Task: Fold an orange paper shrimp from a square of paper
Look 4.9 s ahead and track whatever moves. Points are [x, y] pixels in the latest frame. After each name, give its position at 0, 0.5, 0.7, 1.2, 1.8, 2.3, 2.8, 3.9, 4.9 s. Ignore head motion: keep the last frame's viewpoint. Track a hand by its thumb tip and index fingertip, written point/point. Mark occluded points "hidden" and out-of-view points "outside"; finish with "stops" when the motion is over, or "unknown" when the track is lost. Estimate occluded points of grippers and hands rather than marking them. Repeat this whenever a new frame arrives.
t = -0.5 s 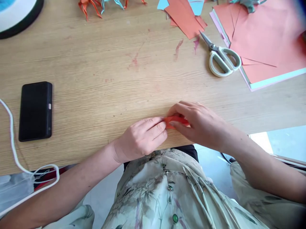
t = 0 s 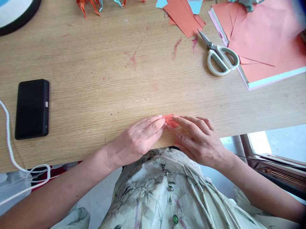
folded orange paper shrimp: [167, 120] [167, 128] [166, 133] [166, 135] [164, 138] [168, 136] stops
left hand: [158, 134]/[168, 126] [161, 149]/[169, 135] [159, 149]/[169, 140] [163, 147]/[172, 141] [167, 146]/[171, 147] [171, 143]/[174, 144] [169, 143]/[172, 144] [170, 141]/[170, 142] [170, 139]/[170, 143]
right hand: [176, 142]/[169, 129] [177, 148]/[171, 134] [181, 148]/[173, 143] [182, 147]/[176, 145] [180, 146]/[175, 147] [184, 140]/[182, 142] [190, 139]/[189, 139] [187, 136]/[188, 139] [190, 134]/[191, 139]

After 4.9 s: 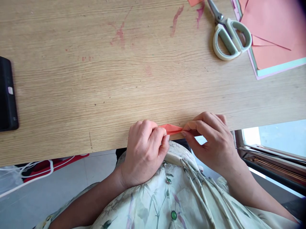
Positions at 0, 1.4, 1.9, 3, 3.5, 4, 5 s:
left hand: [164, 134]/[164, 138] [162, 136]/[171, 129] [157, 134]/[168, 125] [161, 135]/[171, 127] [161, 142]/[173, 133] [162, 146]/[172, 136] [161, 145]/[172, 134]
right hand: [187, 128]/[187, 134] [178, 128]/[187, 134] [178, 128]/[186, 133] [180, 128]/[186, 134] [190, 132]/[187, 132] [185, 140]/[177, 135] [186, 142]/[182, 132]

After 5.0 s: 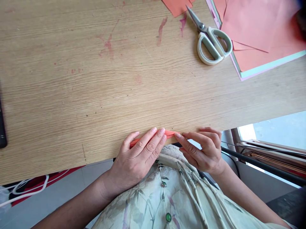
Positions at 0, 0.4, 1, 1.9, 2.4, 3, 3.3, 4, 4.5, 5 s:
folded orange paper shrimp: [159, 135] [159, 135] [159, 136] [152, 132] [151, 132] [150, 131] [150, 131] [150, 131] [155, 132] [153, 134]
left hand: [156, 150]/[166, 139] [156, 150]/[166, 138] [156, 153]/[166, 137] [147, 151]/[163, 141] [146, 150]/[163, 141] [146, 152]/[164, 141] [148, 153]/[164, 140] [148, 155]/[164, 140] [154, 148]/[164, 137] [151, 134]/[152, 135]
right hand: [181, 146]/[175, 136] [183, 145]/[177, 135] [178, 143]/[171, 138] [182, 144]/[174, 144] [182, 144]/[178, 146] [185, 146]/[179, 145] [179, 151]/[171, 146] [173, 151]/[165, 142] [175, 142]/[173, 140] [168, 140]/[168, 134]

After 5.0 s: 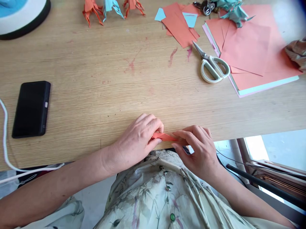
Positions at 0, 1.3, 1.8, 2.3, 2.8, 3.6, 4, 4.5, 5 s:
left hand: [158, 136]/[159, 136] [161, 130]/[159, 138] [158, 136]/[161, 139] [159, 139]/[163, 137] [159, 140]/[165, 134] [159, 140]/[168, 134] [159, 141]/[174, 135] [159, 141]/[176, 135] [160, 141]/[177, 135]
right hand: [173, 143]/[173, 137] [173, 132]/[172, 138] [176, 139]/[171, 140] [178, 142]/[171, 142] [178, 143]/[169, 141] [179, 138]/[178, 139] [182, 137]/[181, 140] [185, 145]/[177, 141] [183, 144]/[177, 142]

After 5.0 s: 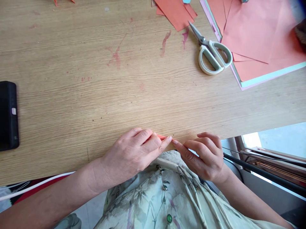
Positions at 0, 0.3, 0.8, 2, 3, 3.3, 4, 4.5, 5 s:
left hand: [155, 145]/[173, 138] [154, 145]/[174, 138] [155, 144]/[174, 138] [151, 144]/[173, 138] [153, 145]/[167, 137] [153, 145]/[166, 137] [152, 146]/[161, 136] [145, 148]/[155, 136] [148, 147]/[156, 136]
right hand: [181, 146]/[174, 145] [182, 147]/[174, 145] [183, 147]/[174, 145] [186, 145]/[179, 141] [184, 145]/[177, 142] [183, 146]/[178, 145] [176, 146]/[170, 142] [175, 146]/[169, 143] [166, 148]/[159, 138]

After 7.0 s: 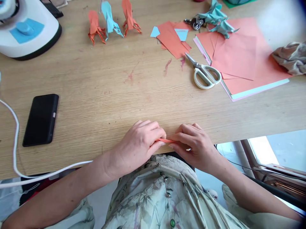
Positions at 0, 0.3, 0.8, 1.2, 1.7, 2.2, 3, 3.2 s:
folded orange paper shrimp: [163, 140] [165, 135] [167, 82] [164, 74] [149, 71] [136, 68] stops
left hand: [164, 140]/[161, 144] [165, 135]/[160, 135] [162, 85]/[157, 64] [171, 69]/[166, 82] unknown
right hand: [172, 143]/[171, 143] [170, 139]/[170, 144] [174, 102]/[172, 116] [152, 91]/[158, 104] [148, 78]/[151, 81] [133, 59]/[140, 72] [138, 65]/[143, 75] [138, 64]/[144, 74]

